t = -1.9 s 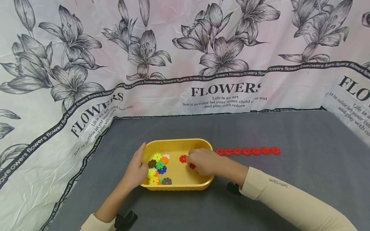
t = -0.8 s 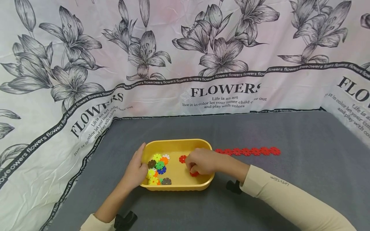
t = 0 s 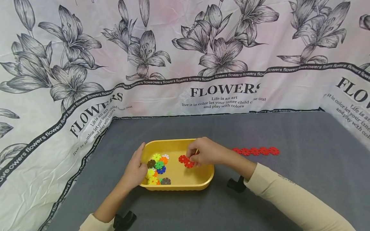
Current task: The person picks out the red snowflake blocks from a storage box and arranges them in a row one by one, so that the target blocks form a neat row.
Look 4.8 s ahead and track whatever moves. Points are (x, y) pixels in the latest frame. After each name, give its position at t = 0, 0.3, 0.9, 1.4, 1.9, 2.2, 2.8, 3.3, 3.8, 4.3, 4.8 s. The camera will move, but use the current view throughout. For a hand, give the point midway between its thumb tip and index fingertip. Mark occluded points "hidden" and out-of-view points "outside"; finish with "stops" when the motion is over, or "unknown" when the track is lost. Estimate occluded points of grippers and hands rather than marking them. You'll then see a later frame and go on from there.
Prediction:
red snowflake block: (189, 164) (189, 163) (192, 160) (198, 155) (214, 150) (225, 148) (249, 146) (275, 146) (284, 148) stops
right hand: (193, 160) (194, 159) (197, 157) (204, 152) (219, 147) (229, 145) (254, 142) (278, 143) (286, 146) (285, 147) (285, 149)

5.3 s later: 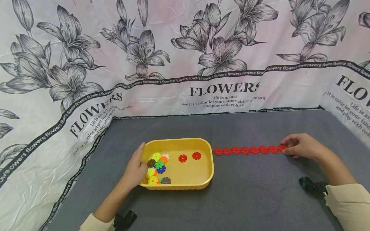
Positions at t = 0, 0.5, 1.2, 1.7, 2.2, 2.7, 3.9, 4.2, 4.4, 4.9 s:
red snowflake block: (183, 158) (183, 158) (183, 158) (183, 158) (183, 158) (182, 157) (186, 173) (185, 171) (184, 168) (182, 164)
right hand: (282, 148) (282, 148) (259, 141) (213, 139) (186, 152) (184, 170) (189, 173) (186, 171) (185, 167) (185, 162)

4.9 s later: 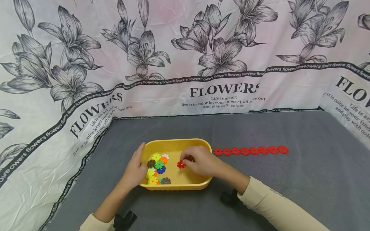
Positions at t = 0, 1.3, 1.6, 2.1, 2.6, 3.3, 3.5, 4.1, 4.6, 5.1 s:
red snowflake block: (182, 164) (185, 158) (191, 154) (204, 151) (217, 148) (244, 141) (251, 140) (276, 141) (293, 147) (293, 148)
right hand: (185, 162) (189, 156) (196, 152) (208, 149) (221, 145) (249, 139) (256, 138) (279, 138) (296, 145) (295, 146)

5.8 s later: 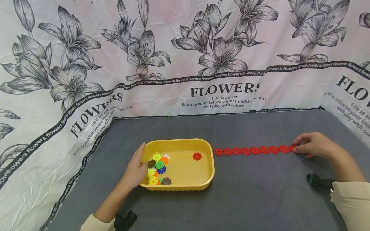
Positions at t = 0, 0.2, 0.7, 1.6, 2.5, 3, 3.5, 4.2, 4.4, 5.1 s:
red snowflake block: (197, 156) (197, 156) (197, 156) (197, 156) (195, 160) (194, 162) (191, 164) (189, 162) (188, 161) (184, 156)
right hand: (294, 148) (294, 147) (292, 145) (277, 139) (200, 160) (199, 160) (194, 163) (192, 160) (191, 158) (189, 153)

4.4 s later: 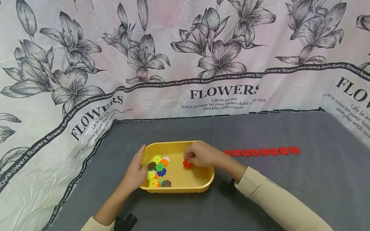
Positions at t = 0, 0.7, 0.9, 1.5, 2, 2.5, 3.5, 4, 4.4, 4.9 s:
red snowflake block: (188, 164) (184, 158) (185, 156) (192, 151) (209, 146) (226, 141) (282, 139) (299, 143) (306, 147) (306, 148)
right hand: (191, 160) (189, 155) (190, 154) (198, 149) (214, 144) (231, 140) (285, 137) (303, 142) (311, 146) (313, 146)

